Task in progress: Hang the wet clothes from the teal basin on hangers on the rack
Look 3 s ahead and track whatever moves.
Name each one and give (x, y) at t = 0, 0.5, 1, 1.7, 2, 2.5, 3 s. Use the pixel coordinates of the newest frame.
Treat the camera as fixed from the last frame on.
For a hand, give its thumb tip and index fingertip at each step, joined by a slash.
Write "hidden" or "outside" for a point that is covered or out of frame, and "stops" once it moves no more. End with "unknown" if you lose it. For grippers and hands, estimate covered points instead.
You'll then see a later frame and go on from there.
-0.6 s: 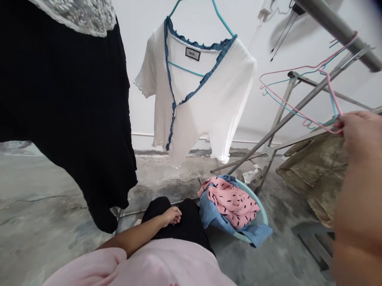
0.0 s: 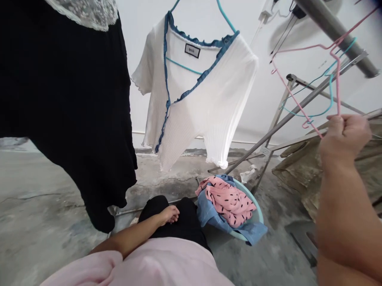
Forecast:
pink hanger: (310, 79) (323, 74) (322, 65) (312, 70) (315, 61) (313, 66) (328, 57)
right hand: (336, 120)/(329, 118) (344, 122)/(333, 120) (346, 118)/(335, 115) (345, 116)/(334, 116) (350, 106)/(338, 106) (354, 106)/(337, 110) (375, 97)/(361, 98)

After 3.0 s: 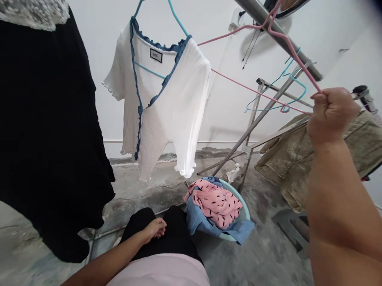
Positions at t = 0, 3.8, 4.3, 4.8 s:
pink hanger: (266, 62) (248, 216) (239, 176) (233, 182)
pink sweater with black dashes: (216, 203) (216, 200) (205, 207) (199, 211)
right hand: (318, 97)/(308, 98) (248, 191)/(253, 191) (222, 192)/(225, 187) (226, 202)/(229, 202)

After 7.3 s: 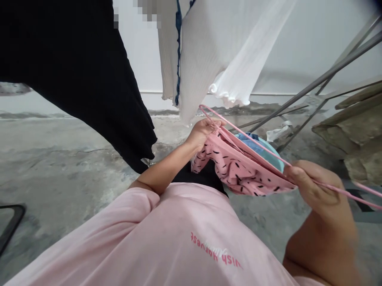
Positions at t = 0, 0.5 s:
pink hanger: (286, 163) (282, 169)
left hand: (223, 121)/(222, 125) (233, 136)/(235, 136)
right hand: (286, 169)/(293, 183) (272, 170)/(278, 176)

